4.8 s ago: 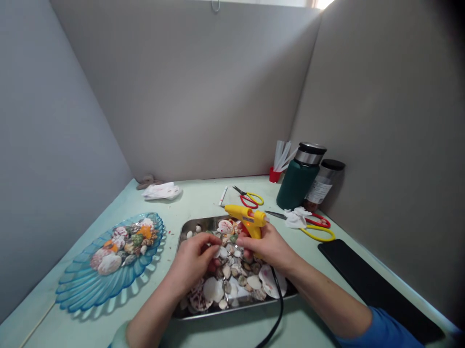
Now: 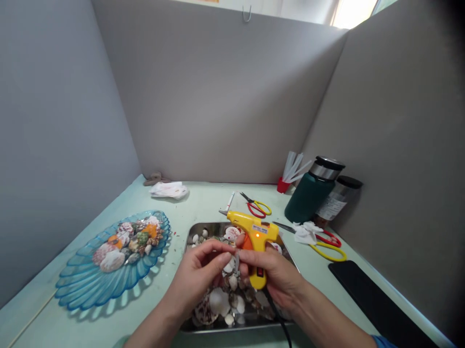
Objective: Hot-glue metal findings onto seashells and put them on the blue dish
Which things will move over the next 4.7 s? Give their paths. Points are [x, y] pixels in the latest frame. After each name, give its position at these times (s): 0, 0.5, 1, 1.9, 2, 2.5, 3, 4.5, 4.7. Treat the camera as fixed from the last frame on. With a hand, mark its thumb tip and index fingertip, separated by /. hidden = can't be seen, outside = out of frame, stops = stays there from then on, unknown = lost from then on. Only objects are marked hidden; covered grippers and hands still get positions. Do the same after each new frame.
yellow hot glue gun: [255, 232] [262, 233] [271, 240] [258, 265] [254, 267] [252, 265] [252, 264] [254, 269] [253, 267]
small metal hair clip: [234, 252] [233, 250] [236, 250] [215, 234] stops
left hand: [235, 257]/[235, 257] [235, 256]/[232, 256] [233, 255]/[237, 255] [218, 238]/[215, 240] [216, 237]/[214, 240] [214, 238]/[213, 239] [215, 238]/[214, 241] [215, 240]/[214, 239] [214, 236]/[212, 238]
right hand: [238, 253]/[236, 249] [241, 252]/[242, 240] [243, 249]/[244, 244] [252, 271]/[250, 261] [249, 274]/[248, 265] [247, 271]/[249, 265] [248, 270]/[248, 266] [248, 273]/[246, 265] [248, 274]/[245, 264]

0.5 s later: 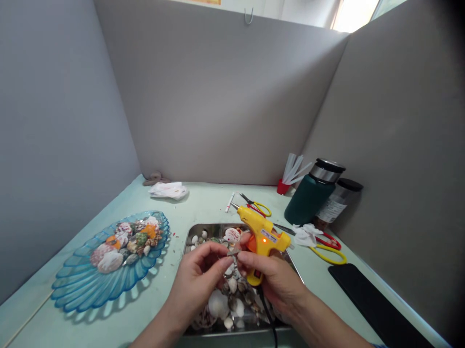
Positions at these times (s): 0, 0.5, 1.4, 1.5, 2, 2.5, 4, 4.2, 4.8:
yellow hot glue gun: [262, 235] [272, 243] [258, 267] [254, 269] stops
small metal hair clip: [233, 252] [236, 252] [214, 236] stops
left hand: [235, 258]/[232, 258] [233, 258]/[237, 257] [218, 240]/[214, 241] stops
right hand: [241, 254]/[242, 241] [243, 251]/[244, 246] [252, 274]/[250, 263] [249, 277]/[248, 267] [247, 273]/[249, 268] [247, 273]/[248, 268] stops

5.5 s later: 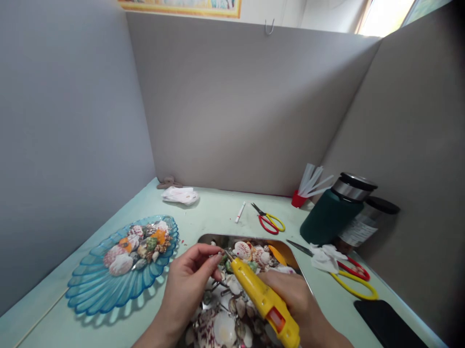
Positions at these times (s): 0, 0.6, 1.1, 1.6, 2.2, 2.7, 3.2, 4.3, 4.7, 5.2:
right hand: [257, 302]/[258, 298] [257, 304]/[255, 295] [259, 300]/[257, 293] [260, 297]/[259, 295] [260, 299]/[263, 302] [258, 302]/[260, 301] [258, 301]/[260, 302] [258, 299]/[266, 306] [256, 300]/[258, 301] [259, 298]/[264, 302]

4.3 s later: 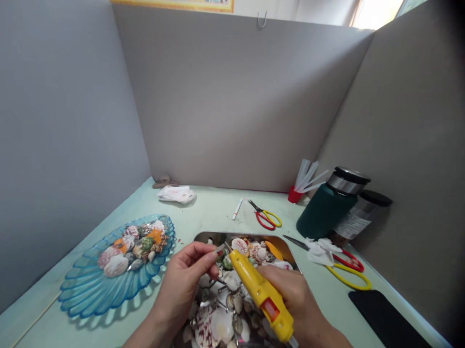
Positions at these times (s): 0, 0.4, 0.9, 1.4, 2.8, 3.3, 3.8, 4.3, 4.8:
right hand: [254, 294]/[262, 301] [252, 295]/[254, 296] [255, 293]/[260, 297] [255, 294]/[257, 291] [253, 298]/[256, 298] stops

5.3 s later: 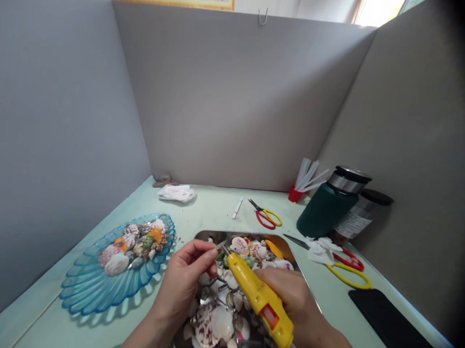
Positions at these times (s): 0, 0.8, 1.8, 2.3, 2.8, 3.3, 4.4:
right hand: [253, 297]/[252, 294] [253, 298]/[254, 297] [254, 299]/[259, 302] [253, 298]/[253, 294] [252, 301]/[257, 302] [249, 303]/[256, 304] [250, 297]/[256, 299]

